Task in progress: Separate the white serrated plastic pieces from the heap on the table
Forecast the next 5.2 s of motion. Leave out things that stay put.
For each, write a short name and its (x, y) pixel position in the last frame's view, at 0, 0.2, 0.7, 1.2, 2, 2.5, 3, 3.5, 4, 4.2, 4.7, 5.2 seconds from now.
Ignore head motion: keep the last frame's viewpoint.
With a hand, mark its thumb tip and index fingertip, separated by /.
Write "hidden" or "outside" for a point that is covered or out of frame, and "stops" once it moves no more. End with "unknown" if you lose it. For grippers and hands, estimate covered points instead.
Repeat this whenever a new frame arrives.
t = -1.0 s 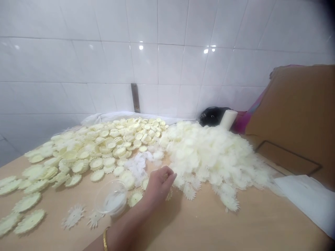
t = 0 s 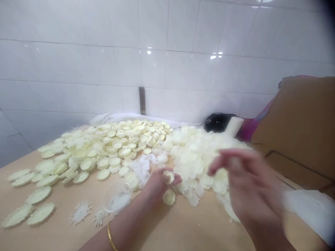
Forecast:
small stack of pale yellow serrated discs: (169, 177) (168, 179) (161, 173) (163, 176) (175, 183) (194, 164) (177, 175) (180, 176) (179, 175) (177, 172) (175, 176) (175, 175)
left hand: (173, 179)/(171, 171) (173, 175)/(171, 172) (163, 163)/(164, 165) (165, 166)/(166, 168) (169, 163)/(177, 170) (170, 168)/(168, 167) (181, 176)/(181, 176) (177, 172)/(175, 181) (178, 170)/(178, 176) (180, 174)/(178, 178) (174, 170)/(170, 178) (183, 180)/(175, 180)

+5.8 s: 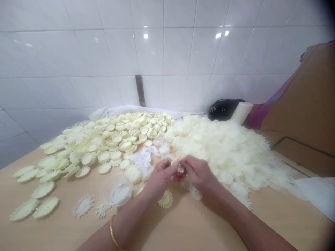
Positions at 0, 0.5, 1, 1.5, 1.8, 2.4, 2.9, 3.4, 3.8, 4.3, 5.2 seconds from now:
small stack of pale yellow serrated discs: (180, 168) (175, 168) (177, 165) (177, 165) (179, 164) (178, 163) (179, 174) (180, 173) (184, 173) (180, 173) (173, 176)
thin white serrated plastic piece: hidden hidden hidden hidden hidden hidden (177, 164) (184, 162) (191, 154) hidden hidden
left hand: (179, 164)/(175, 168) (174, 160)/(178, 169) (173, 160)/(181, 165) (176, 161)/(180, 169) (178, 161)/(179, 171) (175, 159)/(176, 171) (181, 168)/(177, 169) (182, 166)/(177, 173) (184, 167)/(179, 174) (184, 169)/(183, 169) (175, 160)/(178, 172)
right hand: (184, 163)/(182, 171) (182, 169)/(183, 178) (184, 163)/(184, 172) (184, 165)/(184, 175) (183, 163)/(185, 171) (189, 155)/(191, 164) (184, 161)/(186, 170) (187, 155)/(192, 164) (201, 145)/(202, 156) (198, 150)/(195, 154) (174, 176)/(174, 175)

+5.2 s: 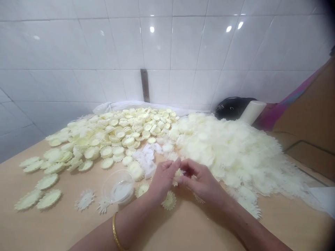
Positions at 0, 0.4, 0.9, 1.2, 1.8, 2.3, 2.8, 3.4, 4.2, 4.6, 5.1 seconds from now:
small stack of pale yellow serrated discs: (177, 176) (183, 173) (185, 176) (180, 172) (175, 174) (181, 175) (181, 175) (186, 174) (182, 174) (179, 174) (183, 172)
thin white serrated plastic piece: hidden (183, 164) (209, 152) hidden hidden hidden hidden hidden hidden hidden hidden
thin white serrated plastic piece: hidden hidden hidden hidden hidden hidden (184, 163) (192, 159) hidden hidden hidden
left hand: (180, 160)/(182, 173) (190, 172)/(180, 174) (193, 174)/(190, 181) (189, 168)/(184, 176) (179, 159)/(183, 170) (182, 159)/(192, 170) (186, 166)/(187, 173) (191, 168)/(191, 179) (188, 168)/(186, 177) (183, 162)/(181, 174) (183, 164)/(186, 175)
right hand: (178, 177)/(178, 175) (188, 162)/(193, 172) (214, 145)/(214, 153) (214, 146)/(211, 145) (209, 149)/(207, 152) (184, 169)/(184, 170) (190, 162)/(190, 167) (199, 153)/(201, 163) (204, 155)/(200, 156) (186, 169)/(184, 166) (189, 165)/(187, 171)

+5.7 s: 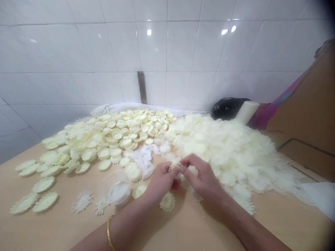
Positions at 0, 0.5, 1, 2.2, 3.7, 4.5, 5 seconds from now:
small stack of pale yellow serrated discs: (176, 169) (181, 172) (181, 177) (180, 174) (179, 167) (178, 169) (176, 169)
thin white serrated plastic piece: hidden (184, 163) (181, 163) (202, 151) hidden hidden hidden
thin white serrated plastic piece: hidden hidden hidden hidden hidden (190, 160) (205, 148)
right hand: (182, 167)/(182, 170) (191, 160)/(191, 166) (183, 165)/(184, 164) (212, 144)/(207, 147) (187, 161)/(189, 172) (195, 154)/(197, 164) (215, 145)/(210, 143)

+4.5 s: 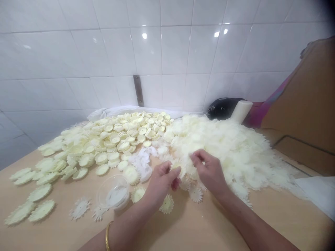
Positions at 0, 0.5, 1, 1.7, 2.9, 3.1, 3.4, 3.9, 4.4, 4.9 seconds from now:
thin white serrated plastic piece: (187, 161) (201, 149) hidden hidden hidden hidden hidden hidden hidden hidden
thin white serrated plastic piece: hidden hidden hidden hidden (188, 158) (188, 157) (210, 149) hidden hidden hidden
left hand: (181, 168)/(176, 176) (180, 168)/(174, 174) (177, 165)/(171, 177) (181, 168)/(178, 175) (186, 168)/(180, 174) (186, 168)/(178, 173) (183, 171)/(176, 177) (181, 169)/(177, 178) (178, 166)/(175, 176) (174, 163)/(180, 174)
right hand: (191, 155)/(194, 165) (210, 145)/(206, 143) (186, 163)/(181, 163) (185, 168)/(181, 175) (195, 152)/(198, 164) (195, 152)/(197, 163) (216, 143)/(214, 151) (202, 152)/(197, 152) (180, 170)/(176, 172) (184, 167)/(183, 174)

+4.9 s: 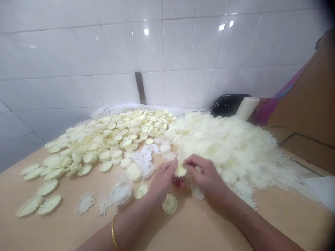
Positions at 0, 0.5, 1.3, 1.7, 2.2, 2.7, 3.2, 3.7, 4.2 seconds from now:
small stack of pale yellow serrated discs: (181, 170) (180, 173) (179, 172) (177, 169) (180, 171) (189, 168) (190, 167) (189, 168) (187, 170)
thin white serrated plastic piece: hidden (180, 166) (208, 149) hidden hidden hidden hidden hidden hidden
left hand: (176, 160)/(182, 172) (186, 169)/(182, 174) (186, 168)/(181, 174) (183, 170)/(176, 177) (188, 172)/(181, 183) (168, 197)/(161, 196) (131, 217)/(121, 220) (126, 191)/(125, 197) (133, 183)/(139, 178)
right hand: (186, 165)/(185, 172) (182, 167)/(186, 174) (217, 142)/(216, 146) (200, 153)/(196, 148) (186, 165)/(185, 175) (190, 161)/(192, 169) (192, 163)/(193, 168) (192, 160)/(194, 170) (191, 160)/(194, 171)

